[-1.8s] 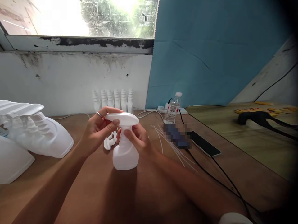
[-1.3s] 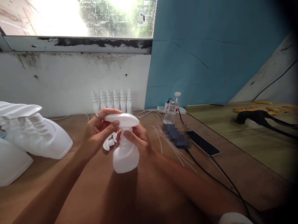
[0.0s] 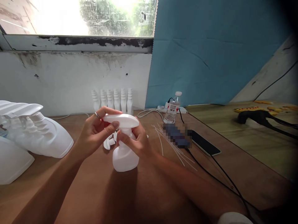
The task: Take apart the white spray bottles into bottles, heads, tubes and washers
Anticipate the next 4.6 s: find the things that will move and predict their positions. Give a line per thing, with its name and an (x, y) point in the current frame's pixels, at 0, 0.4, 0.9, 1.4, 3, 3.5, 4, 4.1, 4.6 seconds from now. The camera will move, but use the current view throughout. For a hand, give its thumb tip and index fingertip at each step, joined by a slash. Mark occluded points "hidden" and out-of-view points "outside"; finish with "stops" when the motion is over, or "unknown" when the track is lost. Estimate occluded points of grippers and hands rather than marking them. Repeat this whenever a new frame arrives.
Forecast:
white spray bottle with trigger head: (126, 150) (126, 150) (127, 151) (127, 151) hidden hidden (25, 161) stops
small white washer: hidden hidden hidden hidden (147, 136) (147, 136) (147, 136) (147, 136) (147, 145)
right hand: (120, 136)/(123, 124) (122, 133)/(123, 126) (123, 134)/(123, 126) (126, 133)/(121, 130) (125, 156)/(117, 141) (158, 138)/(152, 138) (149, 141)/(145, 137) (148, 142)/(144, 138) (146, 146)/(144, 145)

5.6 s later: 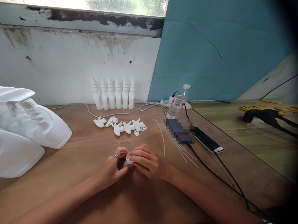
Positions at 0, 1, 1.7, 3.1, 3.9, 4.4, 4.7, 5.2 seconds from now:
white plastic bottle: (97, 95) (97, 95) (97, 95) (97, 95) (97, 95) (99, 104) (101, 110) (89, 119)
white trigger spray head: (128, 161) (131, 159) (129, 161) (127, 164) (128, 167) (140, 160) (157, 151) (156, 157)
thin translucent dip tube: hidden hidden (154, 127) (133, 134) (109, 138) (126, 124) (135, 119) (128, 125)
left hand: (129, 165)/(129, 155) (128, 166)/(134, 160) (129, 167)/(133, 157) (130, 167)/(134, 160) (104, 114)/(103, 112) unknown
right hand: (135, 163)/(129, 160) (150, 140)/(146, 139) (151, 136)/(152, 135) (132, 157)/(132, 162) (128, 168)/(127, 163) (138, 159)/(137, 145) (154, 145)/(150, 135) (155, 152)/(148, 143)

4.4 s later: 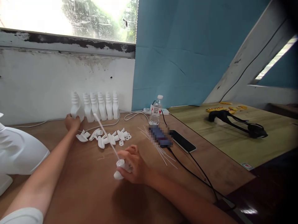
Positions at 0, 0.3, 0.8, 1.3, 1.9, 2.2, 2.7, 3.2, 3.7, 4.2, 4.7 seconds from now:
white plastic bottle: (80, 119) (82, 125) (69, 135) (77, 140) (84, 143) (90, 145) (96, 147) (98, 149) (97, 151) (110, 158) (99, 168)
white trigger spray head: (120, 170) (134, 159) (134, 165) (137, 154) (135, 146) (134, 148) (133, 155) (135, 157) (133, 139) (113, 120) (105, 127)
thin translucent dip tube: (107, 136) (114, 131) (108, 138) (124, 144) hidden hidden hidden hidden hidden hidden hidden
right hand: (119, 170)/(117, 156) (133, 154)/(128, 145) (134, 161)/(127, 153) (134, 146)/(127, 148) (138, 134)/(128, 135) (137, 136)/(127, 142) (130, 145)/(128, 145) (128, 146)/(130, 145) (140, 146)/(128, 138) (113, 130)/(114, 124) (103, 145)/(103, 134)

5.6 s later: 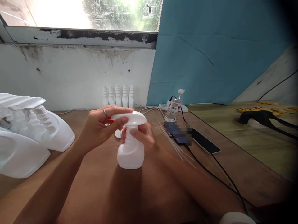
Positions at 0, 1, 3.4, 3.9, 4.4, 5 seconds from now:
white plastic bottle: (131, 150) (132, 152) (34, 154) stops
white trigger spray head: (101, 126) (101, 126) (101, 126) (101, 126) (102, 130) (131, 156)
small white washer: (136, 135) (136, 135) (136, 135) (136, 135) (142, 140) (141, 139)
right hand: (128, 130)/(125, 129) (133, 133)/(129, 125) (150, 137)/(147, 136) (145, 141)/(140, 136) (144, 141)/(143, 142) (138, 153)/(136, 147)

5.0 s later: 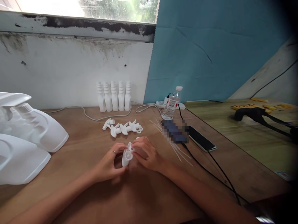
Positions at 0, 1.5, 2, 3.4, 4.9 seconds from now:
left hand: (127, 167)/(129, 150) (127, 171)/(128, 154) (125, 168)/(131, 157) (125, 167)/(129, 149) (125, 168)/(131, 151)
right hand: (135, 153)/(132, 148) (130, 161)/(127, 158) (129, 160)/(126, 159) (168, 143)/(174, 147) (161, 136)/(164, 137)

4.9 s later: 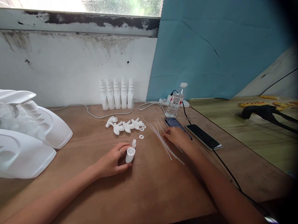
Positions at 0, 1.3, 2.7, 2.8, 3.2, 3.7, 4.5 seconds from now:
white plastic bottle: (104, 95) (104, 95) (104, 95) (104, 95) (104, 95) (104, 96) (101, 110)
white trigger spray head: (130, 154) (131, 154) (130, 155) (130, 155) (130, 157) (132, 157) (156, 137)
thin translucent dip tube: hidden (159, 128) (150, 128) (150, 137) (147, 127) (129, 127) (130, 119)
left hand: (129, 165)/(134, 148) (129, 166)/(135, 149) (130, 165)/(132, 155) (130, 165)/(133, 154) (121, 141)/(122, 138) (102, 105)/(97, 103) (96, 118)/(92, 112)
right hand: (165, 134)/(167, 135) (142, 142)/(141, 141) (131, 147)/(130, 153) (131, 149)/(130, 154) (132, 153)/(130, 154) (129, 158)/(132, 143) (152, 135)/(148, 130)

